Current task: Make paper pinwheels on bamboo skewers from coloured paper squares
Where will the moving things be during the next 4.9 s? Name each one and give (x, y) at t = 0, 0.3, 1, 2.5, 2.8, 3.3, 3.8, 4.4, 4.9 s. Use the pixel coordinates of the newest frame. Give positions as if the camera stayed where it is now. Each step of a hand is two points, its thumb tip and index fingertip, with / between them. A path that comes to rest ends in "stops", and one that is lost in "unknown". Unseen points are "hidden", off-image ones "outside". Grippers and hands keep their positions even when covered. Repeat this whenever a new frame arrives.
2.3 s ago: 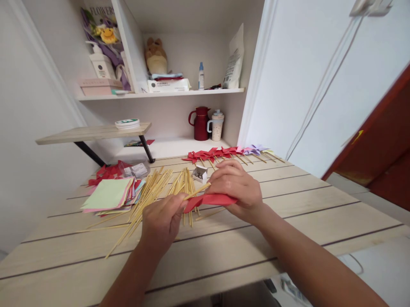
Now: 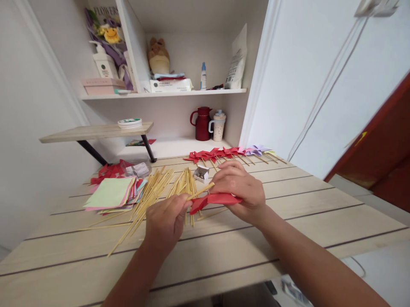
red paper pinwheel: (210, 200) (210, 198) (206, 194) (204, 190) (205, 200) (206, 201) (209, 201) (206, 202) (205, 204)
bamboo skewer: (196, 195) (197, 197) (196, 192) (181, 187) (186, 187) (180, 183) (197, 195) stops
left hand: (187, 203)/(192, 200) (187, 204)/(193, 201) (187, 202)/(199, 189) (183, 203)/(182, 182) (191, 201)/(187, 180) (184, 184)/(189, 184) (198, 199)/(196, 209) (195, 202)/(192, 214) (193, 204)/(191, 213)
right hand: (213, 194)/(209, 196) (213, 195)/(210, 194) (210, 188)/(208, 190) (207, 185)/(206, 187) (208, 191)/(206, 195) (209, 193)/(206, 196) (213, 191)/(209, 197) (211, 193)/(208, 197) (211, 194)/(208, 199)

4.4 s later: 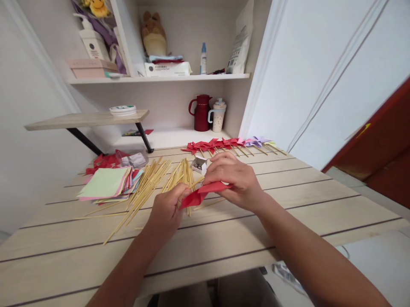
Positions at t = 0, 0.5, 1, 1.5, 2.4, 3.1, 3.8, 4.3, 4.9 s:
red paper pinwheel: (201, 193) (200, 194) (198, 194) (199, 195) (199, 193) (197, 195) (194, 190) (195, 184) (194, 184)
left hand: (190, 193)/(187, 205) (188, 194)/(186, 204) (184, 194)/(186, 203) (186, 193)/(187, 201) (180, 194)/(184, 190) (177, 194)/(185, 191) (174, 194)/(182, 194) (179, 191)/(186, 186) (182, 188)/(184, 191)
right hand: (206, 183)/(203, 188) (206, 184)/(203, 189) (204, 184)/(202, 189) (204, 184)/(201, 190) (203, 183)/(204, 187) (206, 184)/(199, 187) (202, 182)/(197, 185) (204, 176)/(199, 178) (201, 175)/(196, 175)

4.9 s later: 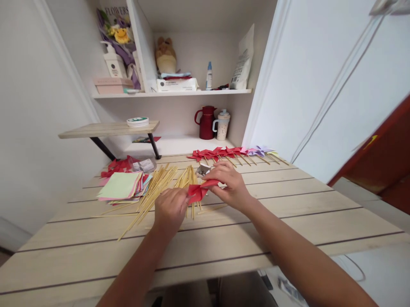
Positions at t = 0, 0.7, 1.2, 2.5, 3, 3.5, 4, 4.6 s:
red paper pinwheel: (200, 189) (197, 181) (189, 175) (181, 161) (176, 166) (184, 167) (188, 165) (189, 165)
bamboo skewer: hidden hidden (180, 196) (183, 193) (184, 192) (186, 190) (190, 188) (191, 192)
left hand: (189, 193)/(191, 195) (188, 191)/(189, 197) (181, 186)/(184, 189) (182, 172)/(179, 177) (182, 177)/(183, 182) (183, 178)/(184, 185) (189, 176)/(188, 185) (194, 178)/(189, 184)
right hand: (206, 182)/(201, 181) (227, 164)/(229, 147) (215, 166)/(212, 164) (184, 199)/(187, 183) (184, 205)/(186, 196) (184, 202)/(188, 199) (187, 197)/(190, 197) (187, 197)/(190, 198)

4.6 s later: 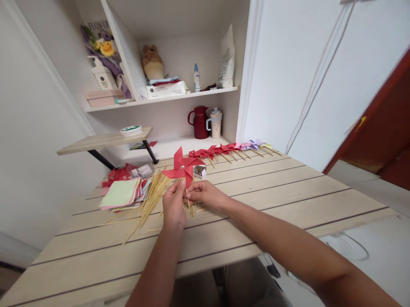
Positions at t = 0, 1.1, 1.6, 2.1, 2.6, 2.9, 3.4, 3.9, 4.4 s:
red paper pinwheel: (183, 168) (175, 168) (175, 169) (174, 172) (174, 174) (175, 174) (175, 177) (171, 222) (165, 190)
bamboo skewer: (187, 193) (183, 191) (184, 192) (183, 191) (183, 193) (184, 193) (183, 194) (184, 210) (182, 199)
left hand: (187, 180)/(185, 185) (182, 180)/(179, 185) (183, 182)/(179, 185) (180, 182)/(177, 187) (180, 184)/(177, 187) (180, 184)/(177, 187) (180, 187)/(177, 189) (174, 206)/(171, 207) (177, 202)/(175, 205)
right hand: (183, 198)/(187, 199) (182, 204)/(187, 202) (183, 204)/(188, 202) (184, 205)/(188, 202) (184, 206)/(189, 203) (184, 206)/(189, 204) (184, 208)/(189, 205) (184, 214)/(187, 209) (183, 205)/(187, 202)

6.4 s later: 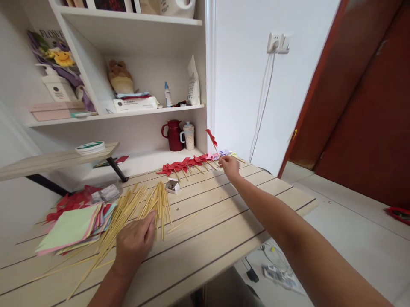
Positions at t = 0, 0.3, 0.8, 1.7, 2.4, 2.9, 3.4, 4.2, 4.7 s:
red paper pinwheel: (212, 138) (225, 142) (219, 148) (220, 151) (219, 153) (219, 156) stops
bamboo skewer: (218, 154) (232, 156) (227, 159) (228, 160) (227, 162) stops
left hand: (153, 221)/(158, 216) (153, 223)/(162, 215) (156, 222)/(158, 216) (160, 225)/(165, 224) (157, 228)/(164, 230) (158, 229)/(165, 231) (158, 229)/(164, 232) (150, 218)/(154, 217) (144, 217)/(149, 214)
right hand: (220, 160)/(219, 162) (234, 161)/(231, 162) (232, 162)/(230, 164) (232, 165)/(230, 166) (231, 166)/(230, 167) (231, 166)/(230, 166) (237, 159)/(236, 160) (239, 165)/(235, 167) (230, 168)/(226, 170)

